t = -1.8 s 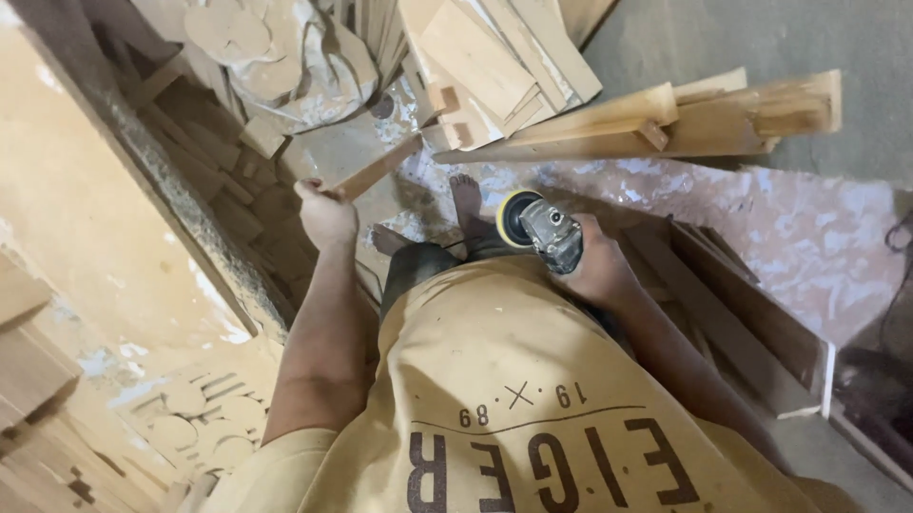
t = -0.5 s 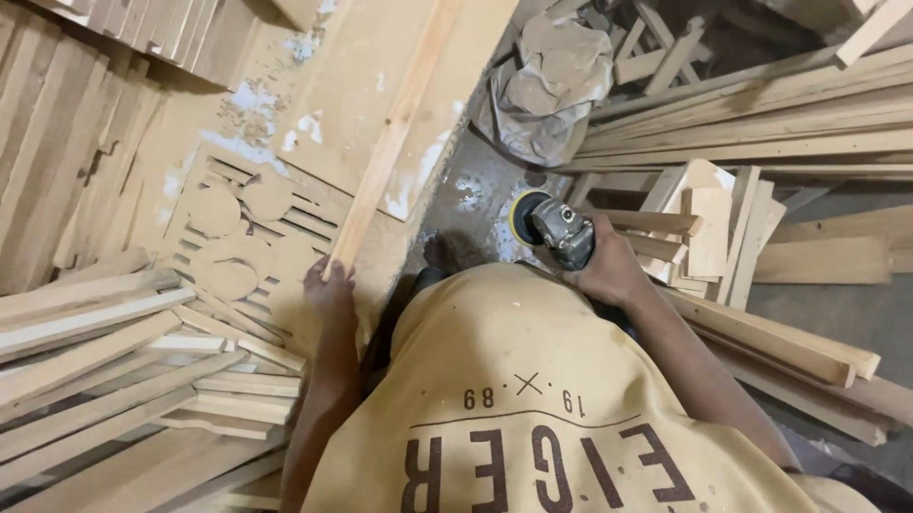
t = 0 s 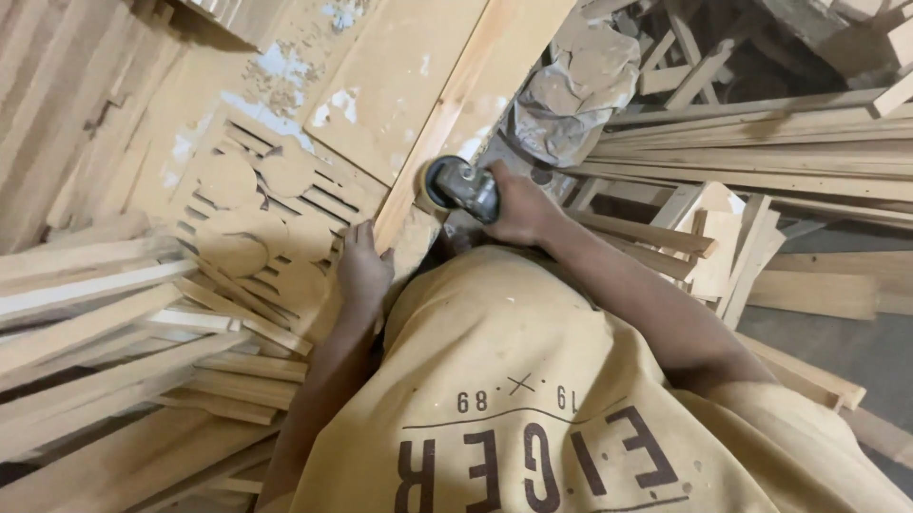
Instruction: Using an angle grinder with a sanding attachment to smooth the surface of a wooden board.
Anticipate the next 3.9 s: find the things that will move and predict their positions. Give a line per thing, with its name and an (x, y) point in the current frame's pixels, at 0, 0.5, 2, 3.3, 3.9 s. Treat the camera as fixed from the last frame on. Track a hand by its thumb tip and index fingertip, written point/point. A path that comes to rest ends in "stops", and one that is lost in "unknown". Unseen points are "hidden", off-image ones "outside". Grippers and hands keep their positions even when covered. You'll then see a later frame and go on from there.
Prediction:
angle grinder with yellow sanding pad: (466, 190) (444, 150) outside outside outside
long narrow wooden board: (448, 108) (479, 77) (482, 71) (473, 55) (469, 66)
left hand: (389, 250)/(371, 222) (388, 241)/(369, 221) (411, 169)/(388, 196) (400, 205)/(382, 216) (404, 195)/(380, 216)
right hand: (481, 228)/(485, 175) (481, 175)/(466, 134) outside (541, 19)/outside outside

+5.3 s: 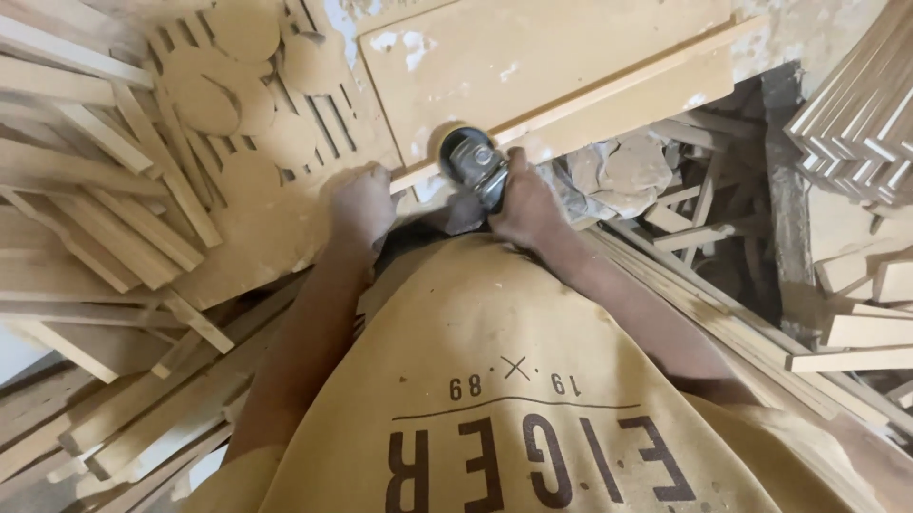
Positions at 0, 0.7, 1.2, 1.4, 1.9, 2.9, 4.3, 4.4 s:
angle grinder with yellow sanding pad: (481, 171) (703, 90) (785, 58) (735, 74) (493, 164) (661, 116) (543, 158) (516, 171)
long narrow wooden board: (565, 105) (555, 113) (554, 113) (557, 109) (557, 109) (569, 121) (565, 121) (560, 125)
left hand: (402, 198)/(384, 186) (394, 199)/(382, 179) (387, 195)/(385, 184) (387, 196)/(388, 179) (401, 197)/(385, 181) (432, 186)/(400, 184) (409, 191)/(393, 181) (398, 195)/(386, 182)
right hand: (494, 214)/(509, 160) (678, 125)/(727, 84) (750, 96)/(810, 47) (699, 119)/(750, 70) (510, 204)/(516, 150) (652, 151)/(688, 110) (544, 199)/(570, 148) (521, 208)/(544, 158)

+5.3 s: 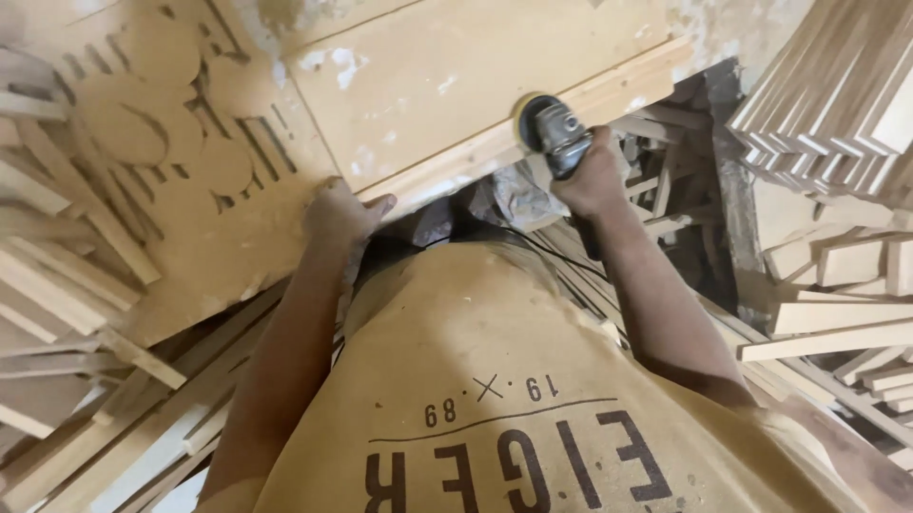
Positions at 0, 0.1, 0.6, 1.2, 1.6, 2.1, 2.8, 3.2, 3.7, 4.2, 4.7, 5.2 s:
angle grinder with yellow sanding pad: (562, 145) (598, 134) (708, 88) (534, 154) (421, 216) (428, 195) (658, 126) (728, 109) (677, 208) (662, 228) (653, 220) (640, 223)
long narrow wooden board: (511, 131) (515, 131) (517, 132) (516, 131) (504, 138) (518, 140) (515, 139) (508, 143) (510, 144) (513, 132) (308, 89) (409, 155)
left hand: (387, 202)/(343, 195) (391, 204)/(342, 196) (396, 197)/(346, 196) (370, 208)/(347, 197) (351, 227)/(330, 215) (356, 217)/(334, 205) (343, 228)/(329, 214) (339, 226)/(323, 214) (446, 201)/(455, 167) (496, 148)/(493, 133) (337, 88)/(302, 68) (375, 169)/(397, 179)
right hand: (558, 182)/(585, 137) (587, 169)/(619, 126) (677, 117)/(729, 76) (535, 195)/(561, 148) (441, 253)/(444, 197) (445, 242)/(460, 184) (635, 157)/(679, 120) (694, 136)/(747, 101) (652, 220)/(691, 205) (638, 238)/(676, 220) (622, 234)/(666, 210) (608, 240)/(661, 206)

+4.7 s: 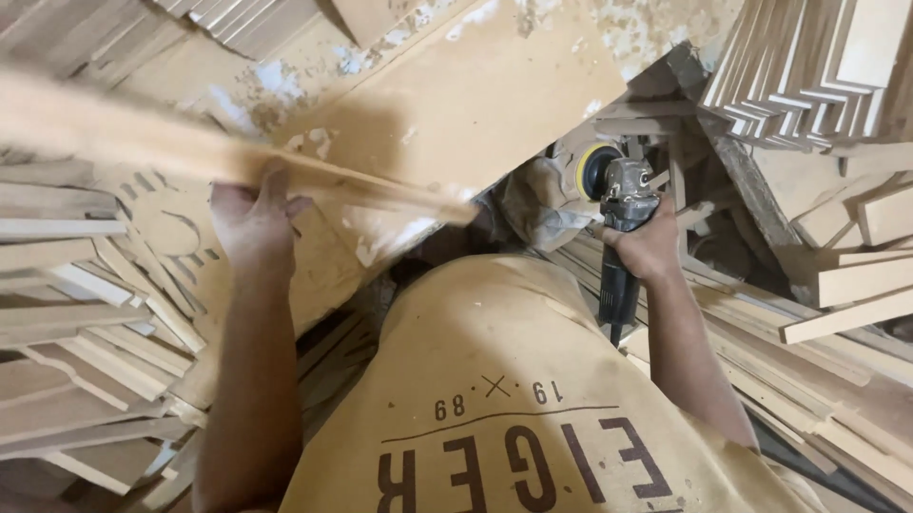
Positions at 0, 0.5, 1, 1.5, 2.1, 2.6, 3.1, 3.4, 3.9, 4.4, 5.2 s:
angle grinder with yellow sanding pad: (626, 212) (610, 218) (528, 210) (515, 151) (521, 133) (514, 151) (393, 232) (404, 213) (503, 114) (552, 61) (399, 238)
long narrow wooden board: (264, 168) (390, 203) (397, 199) (420, 183) (424, 182) (414, 187) (416, 191) (413, 194) stops
left hand: (285, 161)/(258, 153) (362, 220)/(385, 226) (352, 279)/(329, 255) (359, 263)/(350, 252) (354, 269)/(341, 244) (370, 270)/(341, 256) (371, 273)/(347, 259) (371, 273)/(348, 262) (369, 277)/(343, 262) (368, 277)/(345, 263) (362, 272)/(346, 262)
right hand: (597, 232)/(640, 200) (581, 240)/(627, 197) (513, 244)/(540, 187) (511, 191)/(525, 130) (525, 166)/(528, 110) (517, 191)/(523, 131) (428, 256)/(410, 214) (433, 244)/(427, 199) (499, 149)/(516, 98) (542, 95)/(564, 43) (424, 265)/(413, 214)

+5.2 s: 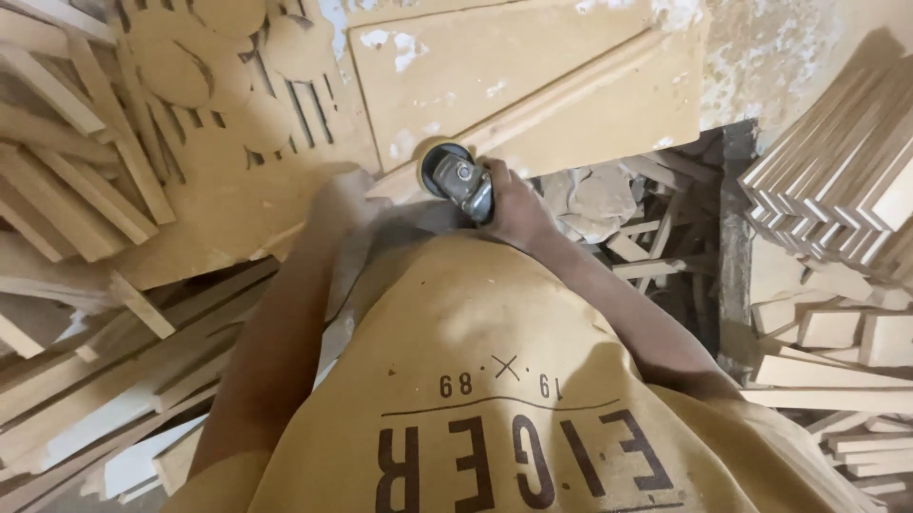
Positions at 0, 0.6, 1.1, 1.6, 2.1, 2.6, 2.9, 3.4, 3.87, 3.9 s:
angle grinder with yellow sanding pad: (462, 184) (516, 155) (663, 122) (645, 180) (458, 179) (611, 147) (664, 130) (674, 126) (512, 161) (502, 163)
left hand: (387, 200)/(371, 182) (385, 199)/(368, 186) (389, 198)/(370, 182) (396, 203)/(373, 175) (382, 204)/(358, 178) (405, 183)/(375, 173) (406, 181)/(376, 175) (410, 173)/(380, 170) (388, 191)/(370, 170) (385, 193)/(366, 172)
right hand: (477, 221)/(485, 164) (517, 199)/(543, 147) (631, 151)/(683, 110) (611, 203)/(660, 172) (480, 224)/(486, 170) (590, 176)/(633, 144) (638, 157)/(686, 127) (645, 161)/(689, 121) (515, 198)/(537, 159) (509, 202)/(528, 161)

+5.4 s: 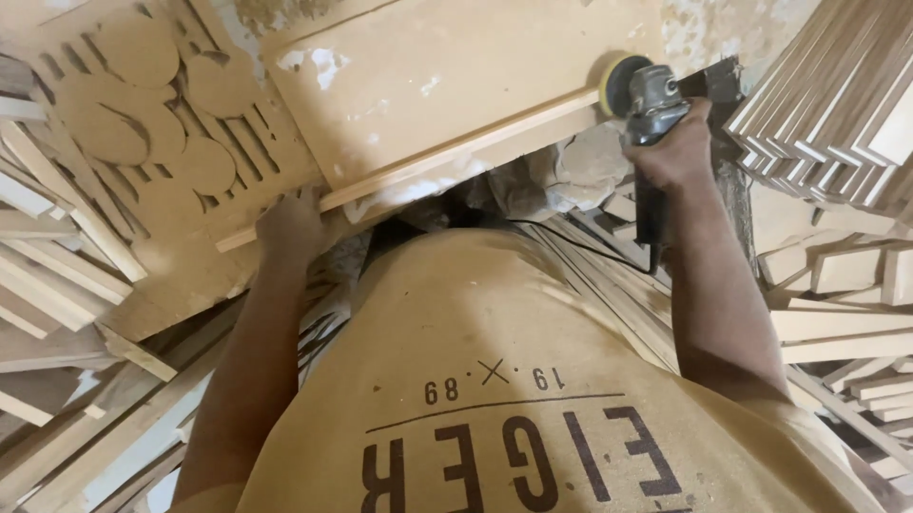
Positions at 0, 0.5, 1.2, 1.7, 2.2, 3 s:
angle grinder with yellow sanding pad: (652, 121) (539, 150) (387, 198) (639, 131) (692, 174) (609, 66)
long narrow wooden board: (434, 157) (431, 156) (445, 154) (443, 155) (435, 163) (384, 118)
left hand: (337, 211)/(321, 195) (335, 209)/(321, 193) (299, 223)/(297, 200) (300, 223)/(295, 202) (399, 191)/(389, 168) (358, 212)/(348, 202)
right hand: (625, 153)/(674, 109) (525, 189)/(565, 137) (408, 243)/(419, 178) (611, 164)/(663, 125) (660, 189)/(705, 167) (620, 60)/(589, 62)

